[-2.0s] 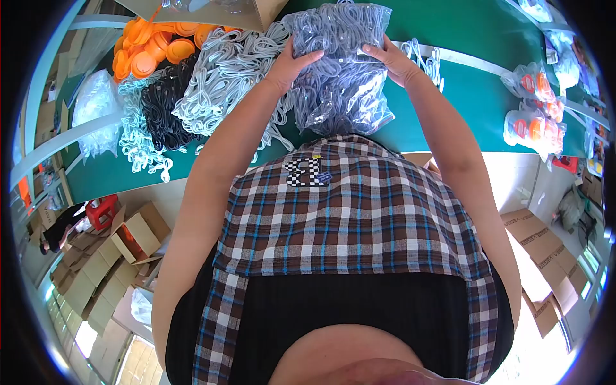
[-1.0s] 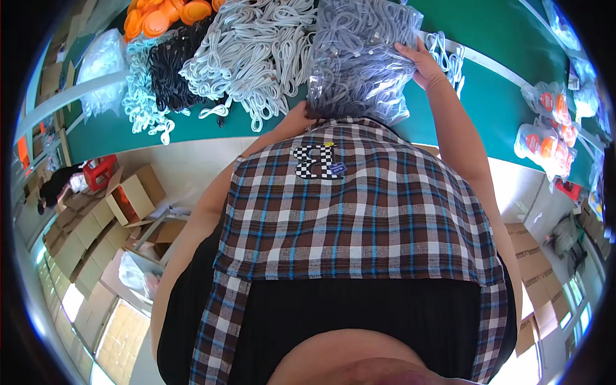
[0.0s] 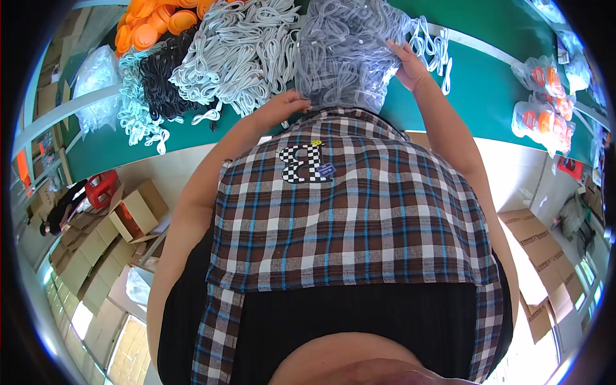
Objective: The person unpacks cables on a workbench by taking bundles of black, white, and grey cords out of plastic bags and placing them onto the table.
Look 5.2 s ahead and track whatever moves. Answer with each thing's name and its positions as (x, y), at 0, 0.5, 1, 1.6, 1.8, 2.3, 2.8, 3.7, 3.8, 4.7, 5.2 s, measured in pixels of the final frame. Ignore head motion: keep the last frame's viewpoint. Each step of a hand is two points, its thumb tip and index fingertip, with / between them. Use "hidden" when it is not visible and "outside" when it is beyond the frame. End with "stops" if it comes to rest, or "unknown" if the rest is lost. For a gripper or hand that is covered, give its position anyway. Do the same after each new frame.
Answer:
clear plastic bag for grey cables: (348, 53) (349, 54) (361, 41) (348, 66) (343, 55) (342, 48) (338, 22) (297, 24) (281, 42) (303, 78) (315, 77)
bunch of grey cables: (348, 53) (349, 54) (370, 50) (356, 65) (347, 53) (343, 47) (339, 16) (322, 5) (313, 12) (319, 23) (329, 21)
left hand: (311, 99)/(310, 106) (319, 89)/(326, 97) (341, 68)/(339, 77) (324, 2)/(352, 11) outside (310, 111)/(306, 110) (298, 52)/(286, 64) (228, 47)/(214, 67) (212, 47)/(200, 68) (241, 86)/(249, 94) (302, 97)/(299, 99)
right hand: (391, 43)/(386, 38) (356, 104)/(381, 79) (394, 63)/(387, 61) (404, 28)/(392, 51) (379, 10)/(383, 25) (370, 100)/(375, 93) (381, 61)/(383, 73) (399, 48)/(392, 60) (394, 52)/(387, 64) (341, 69)/(331, 75) (343, 77)/(337, 79)

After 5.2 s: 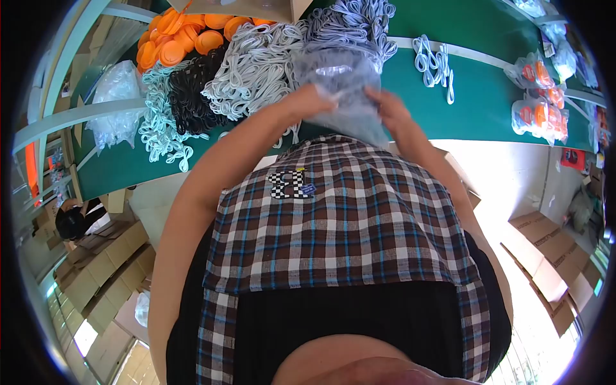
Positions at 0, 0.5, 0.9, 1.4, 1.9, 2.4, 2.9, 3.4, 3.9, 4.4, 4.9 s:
clear plastic bag for grey cables: (342, 91) (346, 81) (344, 94) (344, 89) (348, 104) (336, 115) (336, 104) (321, 115) (307, 126) (312, 124) (249, 131)
bunch of grey cables: (348, 43) (353, 47) (352, 49) (349, 43) (353, 52) (351, 56) (351, 56) (354, 61) (351, 54) (353, 49) (352, 56)
left hand: (334, 108)/(329, 111) (332, 114)/(327, 118) (323, 120)/(318, 124) (341, 117)/(329, 121) (341, 129)/(339, 124) (316, 140)/(319, 131) (340, 109)/(337, 99) (324, 125)/(327, 116) (295, 134)/(304, 131) (308, 124)/(310, 130) (224, 149)/(233, 141)
right hand: (365, 91)/(359, 95) (364, 99)/(361, 100) (372, 112)/(364, 113) (369, 94)/(362, 95) (371, 121)/(367, 123) (377, 111)/(373, 117) (368, 96)/(372, 91) (362, 115)/(342, 95) (361, 112)/(330, 104) (331, 110)/(311, 103) (341, 106)/(320, 108)

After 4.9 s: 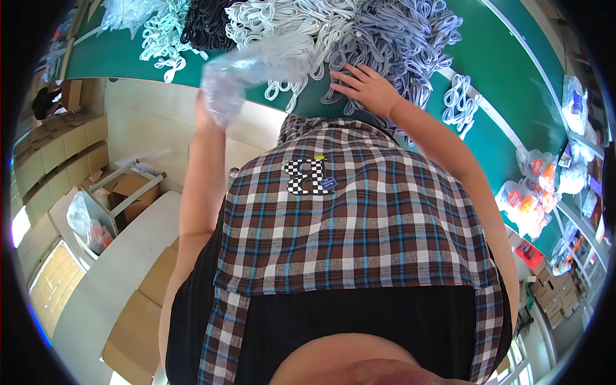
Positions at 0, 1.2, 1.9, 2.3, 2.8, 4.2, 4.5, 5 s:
clear plastic bag for grey cables: (252, 69) (136, 90) (124, 1) outside stops
bunch of grey cables: (397, 53) (378, 51) (378, 51) (378, 51) (378, 51) (383, 57) (388, 59) (385, 62)
left hand: (217, 75)/(230, 72) (127, 120)/(132, 108) (113, 11)/(102, 5) (144, 9)/outside (210, 28)/(222, 20) outside (407, 32)/(423, 14) (360, 60)/(385, 52)
right hand: (357, 92)/(335, 83) (373, 79)/(386, 83) (375, 114)/(406, 114) (329, 105)/(361, 131) (348, 92)/(368, 98) (438, 15)/(445, 2) (413, 48)/(425, 21) (400, 98)/(386, 66)

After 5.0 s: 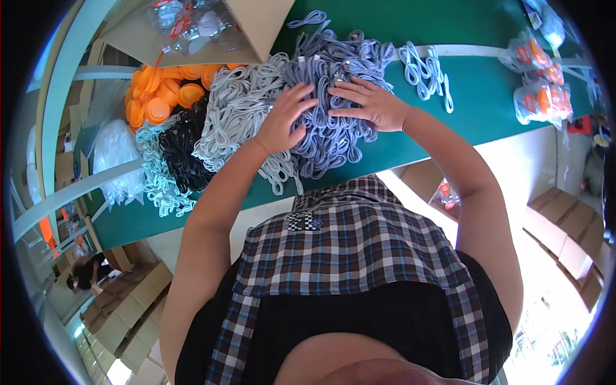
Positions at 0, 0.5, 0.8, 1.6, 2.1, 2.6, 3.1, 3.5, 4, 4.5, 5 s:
bunch of grey cables: (335, 101) (339, 88) (324, 88) (309, 113) stops
small bunch of pale blue cables: (425, 73) (422, 69) (384, 56) hidden hidden hidden hidden hidden hidden hidden hidden
clear plastic bag for pale blue cables: (107, 188) (107, 188) (107, 188) (107, 188) (107, 188) (101, 186) (95, 206) (119, 211) (116, 222) stops
large bunch of pale blue cables: (107, 188) (107, 188) (107, 188) (107, 188) (107, 188) (101, 186) (95, 206) (119, 211) (115, 222) stops
left hand: (311, 125)/(323, 104) (363, 145)/(371, 132) (345, 144)/(349, 135) (169, 324)/(165, 322) (109, 327)/(105, 333) (86, 287)/(83, 290) (103, 257)/(102, 255) (114, 226)/(117, 223) (116, 235)/(118, 234) (122, 239)/(123, 238) (123, 236)/(123, 237)
right hand: (369, 122)/(334, 111) (414, 73)/(423, 60) (389, 80)/(389, 65) (186, 259)/(183, 260) (127, 228)/(126, 224) (111, 209)/(108, 206) (100, 223)/(100, 222) (129, 230)/(129, 229) (114, 239)/(114, 236) (120, 239)/(122, 238) (119, 239)/(120, 240)

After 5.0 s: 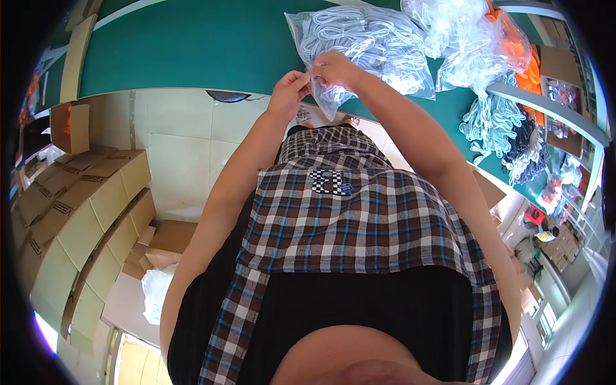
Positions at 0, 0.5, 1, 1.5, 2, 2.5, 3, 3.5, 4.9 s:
clear plastic bag for pale blue cables: (363, 52) (367, 50) (389, 59) (473, 203) (497, 259) (527, 242) (545, 222) (551, 202) (543, 177)
large bunch of pale blue cables: (363, 50) (365, 50) (381, 60) (470, 203) (498, 258) (528, 240) (545, 222) (551, 201) (543, 178)
left hand: (299, 74)/(300, 75) (302, 67)/(304, 71) (311, 54)/(325, 53) (439, 150)/(445, 149) (507, 233)/(500, 234) (531, 222)/(525, 223) (551, 209)/(548, 208) (552, 193)/(548, 191) (538, 189)/(535, 186)
right hand: (313, 73)/(316, 79) (344, 68)/(343, 72) (395, 63)/(404, 76) (498, 236)/(503, 238) (511, 281)/(514, 281) (532, 258)/(534, 258) (550, 237)/(552, 237) (560, 212)/(561, 211) (547, 187)/(542, 181)

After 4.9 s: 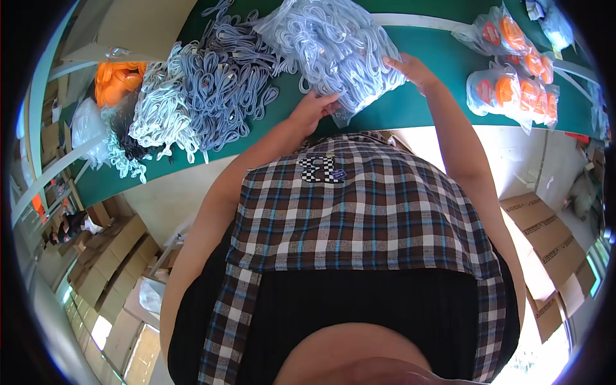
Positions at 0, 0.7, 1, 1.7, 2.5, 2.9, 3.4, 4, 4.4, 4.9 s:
clear plastic bag for pale blue cables: (337, 53) (334, 50) (340, 49) (331, 48) (322, 37) (299, 15) (283, 33) (262, 89) (259, 115) (239, 156)
large bunch of pale blue cables: (339, 56) (336, 52) (342, 51) (333, 50) (325, 38) (297, 12) (280, 19) (248, 52) (247, 73) (266, 98)
left hand: (334, 95)/(336, 94) (336, 102)/(339, 98) (348, 104)/(353, 99) (331, 102)/(333, 99) (318, 81)/(323, 84) (260, 35)/(266, 38) (242, 78)/(247, 81) (218, 116)/(222, 122) (220, 146)/(218, 150) (197, 175)/(204, 175)
right hand: (384, 61)/(392, 58) (383, 56)/(388, 56) (389, 43)/(396, 42) (382, 46)/(386, 50) (373, 20)/(366, 29) (354, 2)/(350, 16) (341, 36)/(341, 43) (326, 84)/(325, 86) (319, 125)/(317, 130) (286, 167)/(286, 170)

